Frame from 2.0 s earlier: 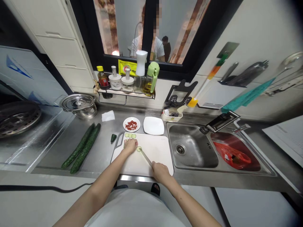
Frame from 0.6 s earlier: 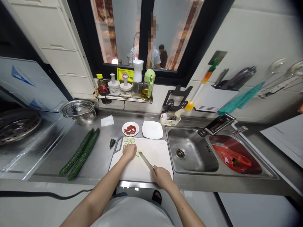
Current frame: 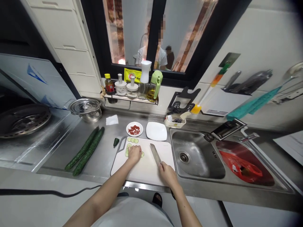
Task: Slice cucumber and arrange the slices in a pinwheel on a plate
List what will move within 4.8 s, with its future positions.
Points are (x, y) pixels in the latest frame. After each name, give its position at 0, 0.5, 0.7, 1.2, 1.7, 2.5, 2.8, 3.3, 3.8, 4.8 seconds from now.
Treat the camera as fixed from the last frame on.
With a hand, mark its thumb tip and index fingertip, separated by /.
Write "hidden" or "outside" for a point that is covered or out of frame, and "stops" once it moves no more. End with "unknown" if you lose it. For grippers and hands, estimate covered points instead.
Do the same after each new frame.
kitchen knife: (157, 158) (155, 157) (155, 157) (155, 157) (156, 157) (155, 157) (155, 157) (155, 158) (155, 157) (151, 166)
cucumber slice: (142, 154) (140, 151) (137, 155) (127, 156) (127, 157) hidden hidden hidden hidden hidden
cucumber slice: (136, 141) (136, 141) (136, 141) (136, 141) (136, 141) (137, 140) (137, 142) (141, 153) stops
left hand: (141, 152)/(140, 152) (139, 153)/(141, 153) (137, 154)/(138, 155) (125, 155)/(126, 153) (124, 156)/(126, 155) (136, 141)/(136, 140) (135, 142)/(136, 140) (141, 150)/(143, 152) (141, 150)/(144, 149) (139, 150)/(139, 148)
right hand: (161, 164)/(161, 166) (159, 164)/(159, 167) (159, 164)/(159, 167) (159, 163)/(159, 166) (159, 163)/(159, 166) (159, 164)/(159, 166) (159, 164)/(159, 166) (159, 164)/(159, 166) (159, 163)/(159, 166) (157, 173)/(157, 176)

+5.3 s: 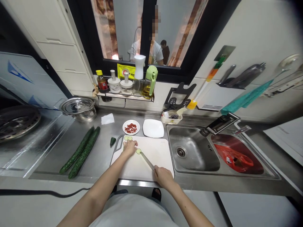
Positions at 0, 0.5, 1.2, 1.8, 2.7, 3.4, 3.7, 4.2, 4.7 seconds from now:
right hand: (155, 169)/(155, 171) (155, 169)/(155, 170) (153, 166)/(152, 166) (153, 167)/(152, 167) (156, 167)/(153, 166) (155, 166)/(153, 165) (155, 166)/(152, 165) (157, 168)/(154, 167) (157, 170)/(156, 171)

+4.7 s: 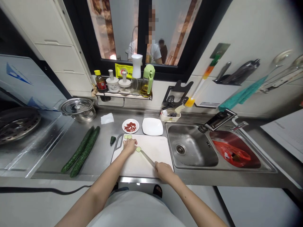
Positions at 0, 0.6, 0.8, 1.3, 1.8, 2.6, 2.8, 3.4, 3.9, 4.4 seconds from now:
kitchen knife: (150, 160) (153, 155) (152, 152) stops
cucumber slice: (138, 149) (138, 149) (138, 149) (139, 149) (139, 154) (125, 156) (125, 156) (125, 156) (125, 156) hidden
cucumber slice: (129, 137) (129, 137) (129, 137) (129, 137) (129, 137) (129, 137) (129, 137) (129, 137) (130, 137) (139, 148)
left hand: (136, 146)/(136, 145) (135, 146)/(137, 145) (135, 145)/(137, 145) (138, 148)/(138, 147) (137, 153)/(139, 153) (121, 154)/(122, 155) (121, 155)/(123, 156) (127, 141)/(127, 139) (130, 137)/(129, 136) (137, 148)/(139, 146)
right hand: (157, 167)/(156, 167) (157, 162)/(157, 165) (155, 159)/(155, 161) stops

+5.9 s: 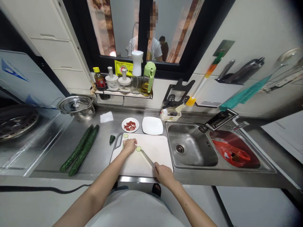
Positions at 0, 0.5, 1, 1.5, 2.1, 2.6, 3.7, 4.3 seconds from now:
kitchen knife: (149, 160) (149, 160) (149, 159) (147, 157) (147, 158) (148, 158) (147, 157) (146, 155)
right hand: (156, 168)/(156, 168) (157, 168)/(155, 167) (157, 166)/(155, 166) (154, 163)/(152, 162) (155, 165)/(153, 164) (155, 165)/(153, 164) (156, 165)/(154, 163) (156, 161)/(153, 161)

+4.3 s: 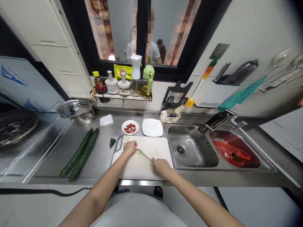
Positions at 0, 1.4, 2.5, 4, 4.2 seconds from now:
kitchen knife: (147, 157) (152, 151) stops
cucumber slice: (139, 151) (140, 151) (126, 160) (123, 162) (123, 162)
left hand: (136, 149)/(137, 147) (139, 150)/(139, 149) (125, 159)/(124, 160) (126, 139)/(125, 138) (126, 139)/(126, 137)

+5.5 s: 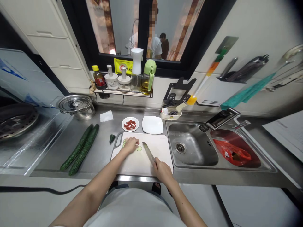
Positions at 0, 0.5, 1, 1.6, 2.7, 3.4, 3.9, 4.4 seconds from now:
kitchen knife: (150, 155) (147, 160) (147, 160) (146, 160) (146, 159) stops
right hand: (155, 162)/(155, 163) (152, 168)/(152, 168) (153, 169)/(152, 168) (153, 171)/(151, 168) (153, 170)/(150, 167) stops

